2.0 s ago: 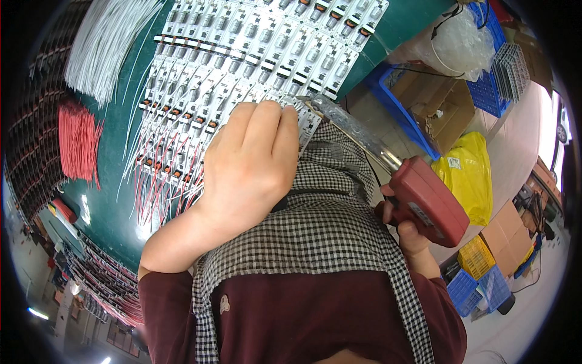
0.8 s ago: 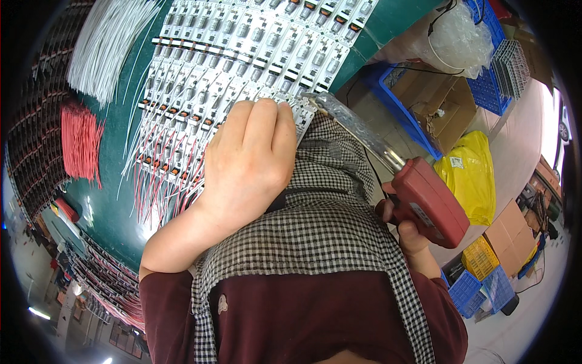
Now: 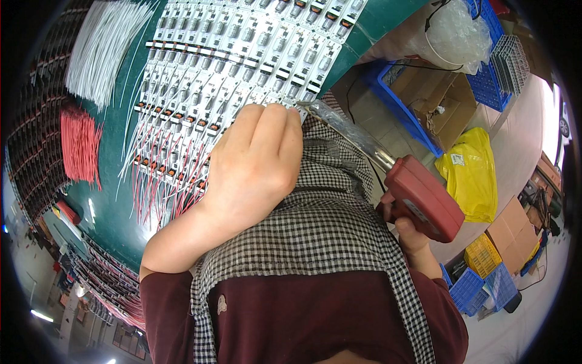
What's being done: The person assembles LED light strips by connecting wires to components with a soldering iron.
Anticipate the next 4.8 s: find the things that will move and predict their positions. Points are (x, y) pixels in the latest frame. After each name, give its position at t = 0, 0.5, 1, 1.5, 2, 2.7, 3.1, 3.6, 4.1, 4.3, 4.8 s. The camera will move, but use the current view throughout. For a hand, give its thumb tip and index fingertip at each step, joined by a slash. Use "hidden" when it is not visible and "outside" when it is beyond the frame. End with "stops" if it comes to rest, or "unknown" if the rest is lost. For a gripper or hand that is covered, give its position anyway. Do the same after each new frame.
red soldering gun: (406, 179) (429, 178) (542, 122) (534, 108) (519, 104) (519, 111) (518, 125) (503, 113) (470, 66) (276, 135) (245, 146)
small bunch of red wires: hidden hidden hidden hidden hidden (80, 171) (88, 154) (88, 167) (187, 176) (207, 198) (192, 216)
left hand: (283, 134)/(289, 114) (286, 140)/(289, 125) (149, 53)/(147, 55) (79, 126)/(73, 117) (87, 150)/(85, 143) (70, 159)/(72, 150) (78, 142)/(77, 137) (82, 169)/(81, 160) (174, 187)/(195, 163) (208, 205)/(229, 194) (214, 198)/(236, 191)
right hand: (388, 224)/(402, 172) (413, 226)/(426, 161) (520, 133)/(530, 109) (516, 117)/(523, 100) (492, 128)/(510, 106) (497, 129)/(507, 110) (485, 136)/(506, 116) (477, 139)/(493, 116) (414, 123)/(438, 41) (320, 186)/(293, 91) (293, 172)/(254, 124)

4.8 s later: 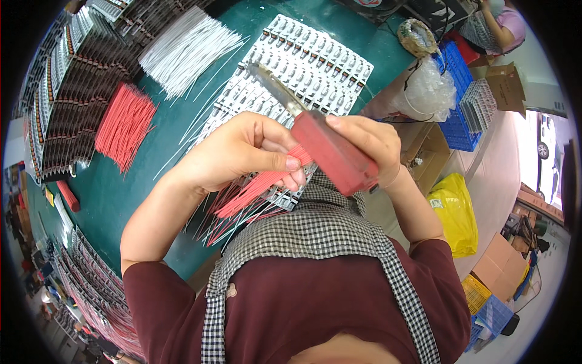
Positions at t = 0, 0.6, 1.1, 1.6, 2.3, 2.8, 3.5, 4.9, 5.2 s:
red soldering gun: (316, 136) (360, 71) (332, 104) (330, 111) (349, 116) (343, 120) (356, 127) (370, 137) (367, 143)
small bunch of red wires: (268, 177) (191, 101) (204, 114) (205, 113) (205, 112) (210, 112) (215, 112) (218, 114) (223, 112)
left hand: (295, 161)/(305, 162) (213, 86)/(222, 77) (230, 104)/(232, 92) unknown
right hand: (335, 159)/(331, 120) (355, 117)/(356, 80) (325, 149)/(320, 115) (319, 145)/(329, 124) (336, 151)/(343, 123) (332, 159)/(335, 129) (344, 164)/(347, 134) (349, 178)/(357, 141) (350, 180)/(359, 143)

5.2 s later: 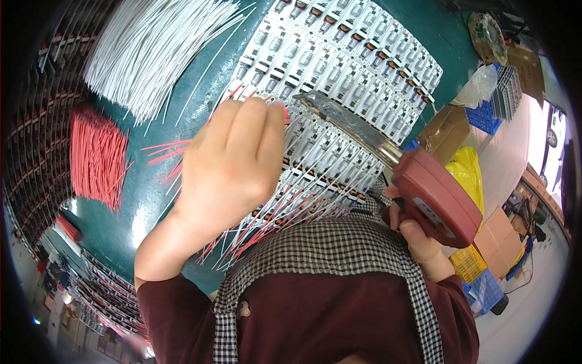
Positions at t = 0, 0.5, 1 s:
red soldering gun: (417, 177) (403, 180) (417, 187)
small bunch of red wires: (223, 139) (231, 141) (237, 143)
left hand: (261, 126)/(264, 112) (270, 130)/(274, 115) (278, 133)/(280, 123)
right hand: (394, 229)/(405, 168) (380, 227)/(387, 188) (398, 231)/(409, 172)

